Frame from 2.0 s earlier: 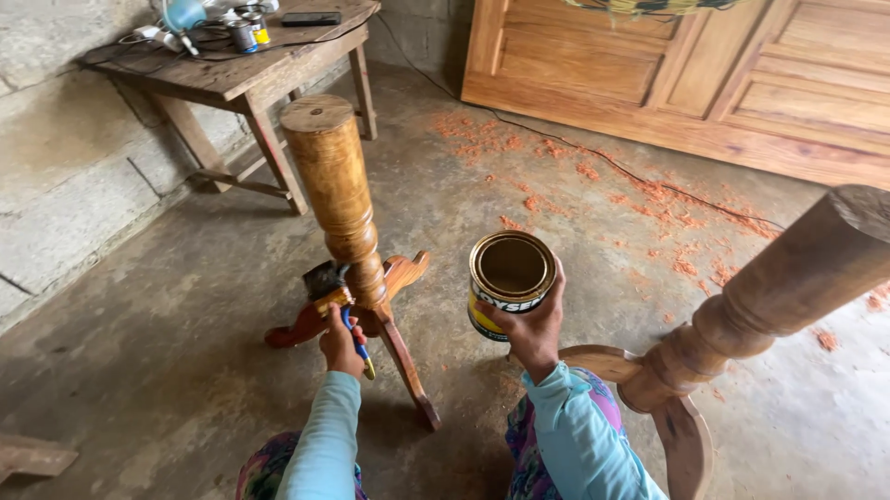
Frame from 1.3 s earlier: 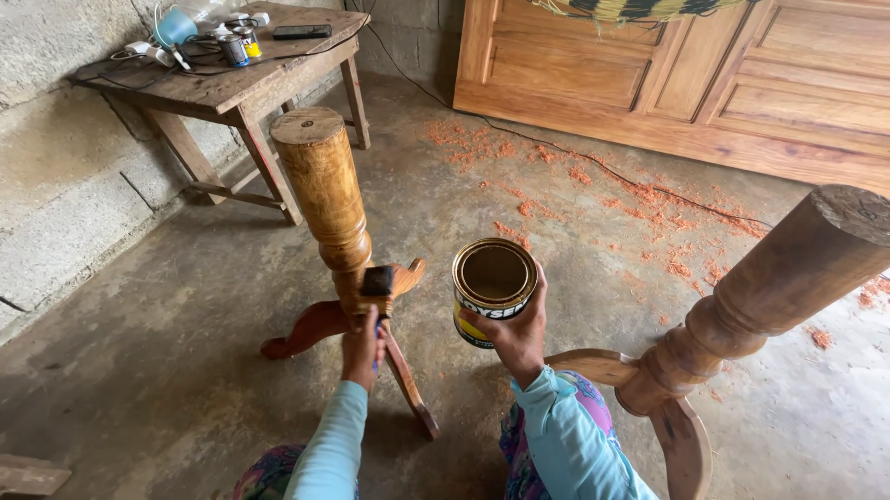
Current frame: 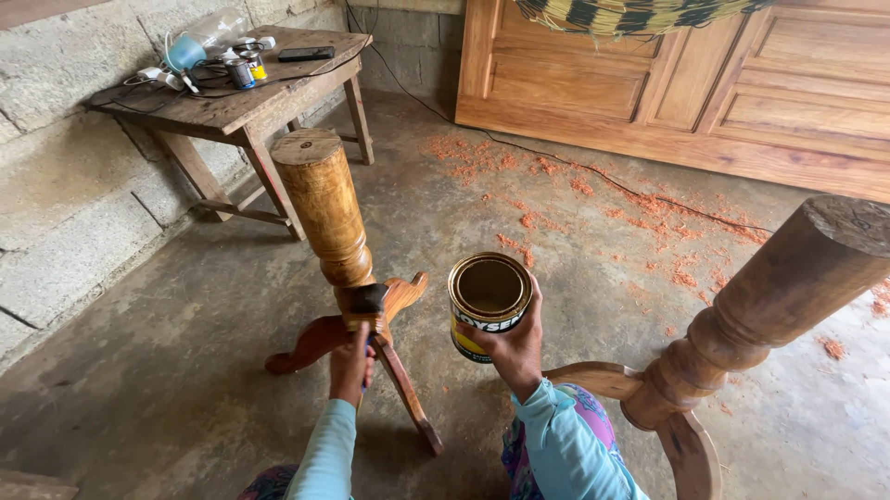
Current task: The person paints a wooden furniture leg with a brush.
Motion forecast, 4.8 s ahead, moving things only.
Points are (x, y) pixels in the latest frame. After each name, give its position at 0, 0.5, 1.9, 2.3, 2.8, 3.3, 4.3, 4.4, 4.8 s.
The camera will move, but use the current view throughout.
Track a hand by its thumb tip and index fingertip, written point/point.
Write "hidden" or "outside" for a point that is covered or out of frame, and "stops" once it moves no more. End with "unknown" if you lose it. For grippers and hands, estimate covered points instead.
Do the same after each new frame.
paintbrush with blue handle: (363, 321) (334, 321) (290, 322) (362, 320) (292, 322) (350, 321) (286, 325) (310, 324) (350, 316)
left hand: (364, 324)/(368, 354) (331, 323)/(342, 353) (291, 323)/(310, 347) (354, 327)/(368, 347) (300, 327)/(316, 350) (352, 324)/(363, 345) (289, 328)/(310, 345) (312, 328)/(331, 348) (354, 327)/(355, 342)

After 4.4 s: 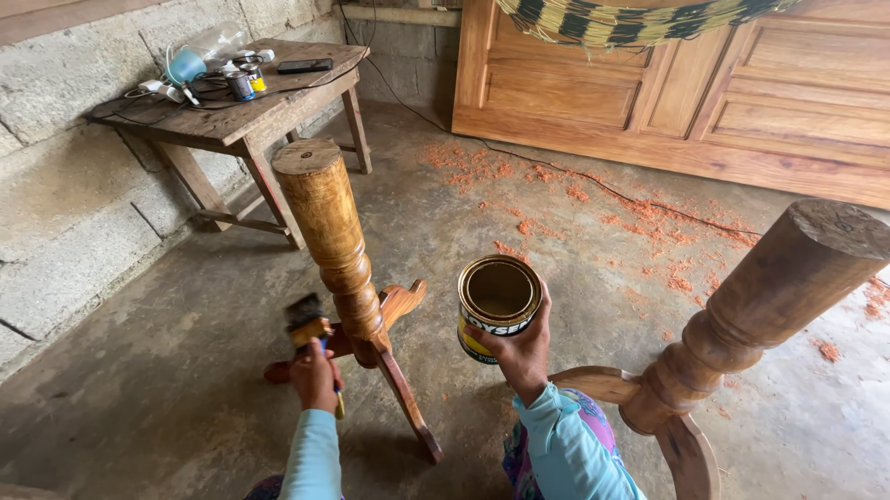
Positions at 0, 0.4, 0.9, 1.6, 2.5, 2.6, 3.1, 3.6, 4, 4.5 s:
paintbrush with blue handle: (310, 332) (351, 322) (322, 315) (369, 301) (327, 307) (341, 304) (358, 306) (342, 307) (272, 324) (336, 309)
left hand: (313, 336)/(331, 355) (354, 334)/(355, 349) (328, 322)/(345, 340) (372, 311)/(373, 326) (329, 316)/(347, 333) (342, 313)/(358, 331) (361, 317)/(365, 341) (342, 318)/(348, 340) (273, 330)/(294, 345) (335, 321)/(345, 342)

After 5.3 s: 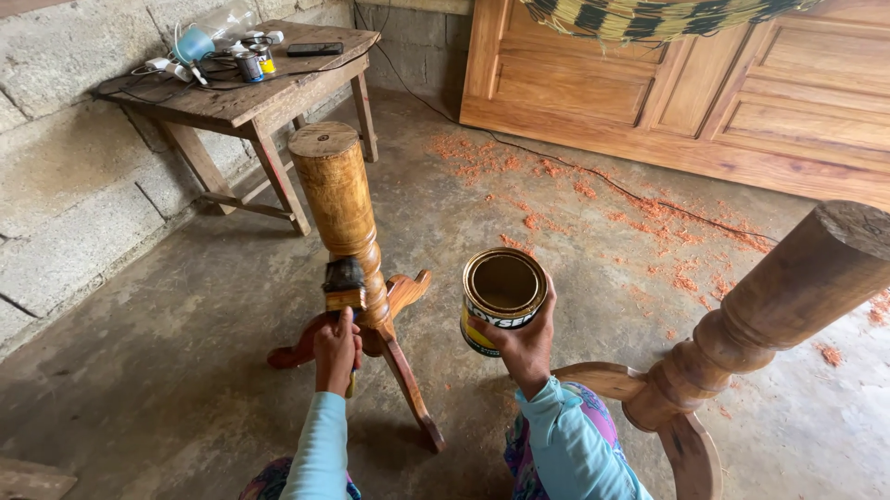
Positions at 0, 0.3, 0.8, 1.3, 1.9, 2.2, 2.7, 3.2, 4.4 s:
paintbrush with blue handle: (345, 299) (368, 310) (290, 306) (387, 299) (272, 315) (302, 304) (379, 304) (245, 325) (261, 315)
left hand: (348, 308)/(356, 333) (367, 320)/(361, 345) (292, 314)/(312, 329) (387, 310)/(388, 336) (275, 321)/(299, 328) (304, 311)/(326, 320) (376, 316)/(381, 340) (253, 328)/(277, 331) (267, 321)/(289, 327)

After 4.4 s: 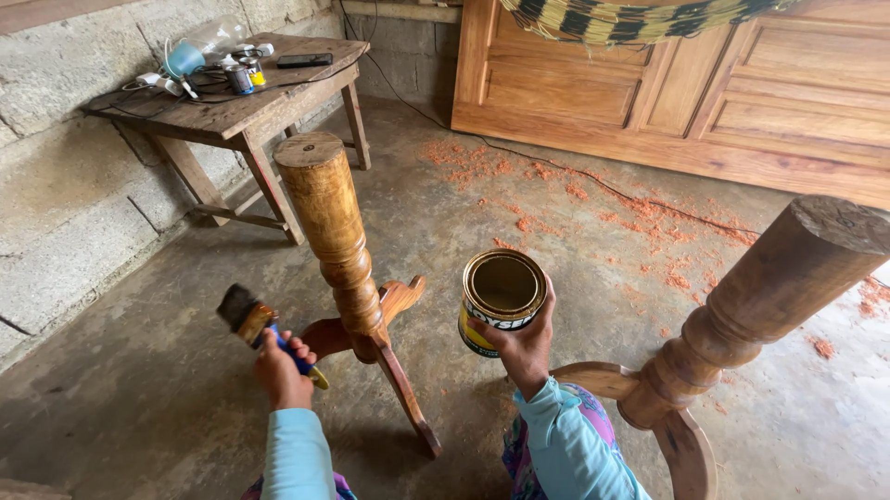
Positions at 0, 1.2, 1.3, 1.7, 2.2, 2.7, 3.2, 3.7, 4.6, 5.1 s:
paintbrush with blue handle: (257, 324) (302, 307) (323, 303) (375, 307) (306, 325) (438, 332) (343, 335) (408, 345) (411, 347) (334, 313)
left hand: (264, 329)/(286, 335) (330, 319)/(332, 326) (347, 321)/(346, 329) (386, 328)/(362, 347) (328, 333)/(327, 347) (435, 352)/(425, 349) (352, 349)/(338, 356) (409, 362)/(393, 360) (420, 364)/(412, 375) (359, 327)/(358, 336)

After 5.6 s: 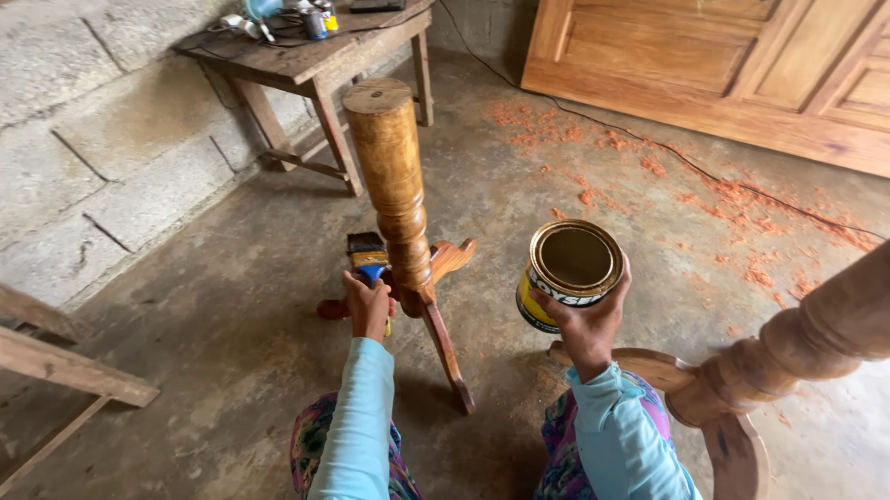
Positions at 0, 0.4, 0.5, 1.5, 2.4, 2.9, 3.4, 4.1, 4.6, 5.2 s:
paintbrush with blue handle: (369, 260) (358, 199) (358, 193) (364, 191) hidden hidden (416, 200) hidden hidden (463, 395)
open Boysen varnish can: (570, 276) (564, 281) (558, 280) (541, 279) (543, 278) (548, 275) (558, 276) (622, 271) (628, 283) (639, 294)
golden turned wooden pedestal leg: (399, 214) (404, 211) (401, 210) (403, 223) (422, 231) (447, 222) stops
left hand: (380, 280)/(355, 273) (423, 219)/(370, 203) (429, 214)/(379, 200) (431, 215)/(384, 212) (445, 239)/(407, 209) (468, 232)/(452, 203) (456, 240)/(428, 205) unknown
right hand: (536, 293)/(610, 248) (532, 296)/(605, 250) (525, 297)/(596, 249) (509, 295)/(580, 247) (509, 296)/(583, 247) (513, 293)/(586, 245) (524, 292)/(597, 248) (584, 285)/(665, 258) (589, 292)/(676, 267) (600, 299)/(684, 277)

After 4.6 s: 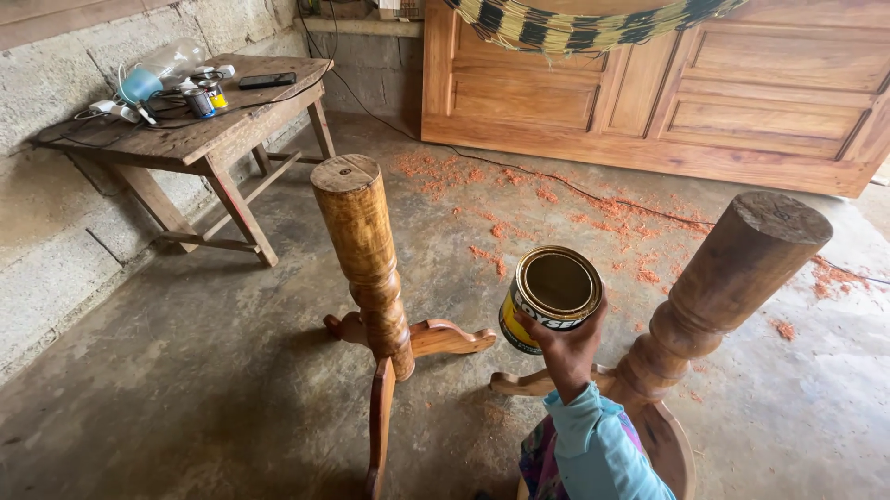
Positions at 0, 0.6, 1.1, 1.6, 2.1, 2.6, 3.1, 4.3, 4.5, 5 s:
paintbrush with blue handle: hidden (420, 447) (421, 328) (420, 309) (382, 328) (459, 312) (387, 333) (405, 316) (399, 308) (400, 316)
open Boysen varnish can: (551, 300) (562, 308) (550, 307) (529, 296) (540, 296) (538, 295) (541, 295) (547, 296) (539, 296) (539, 295)
right hand: (520, 315)/(586, 278) (531, 320)/(595, 286) (521, 318)/(575, 286) (500, 310)/(559, 275) (512, 309)/(568, 274) (510, 309)/(567, 273) (512, 310)/(570, 274) (517, 308)/(577, 273) (512, 310)/(571, 273) (510, 310)/(567, 274)

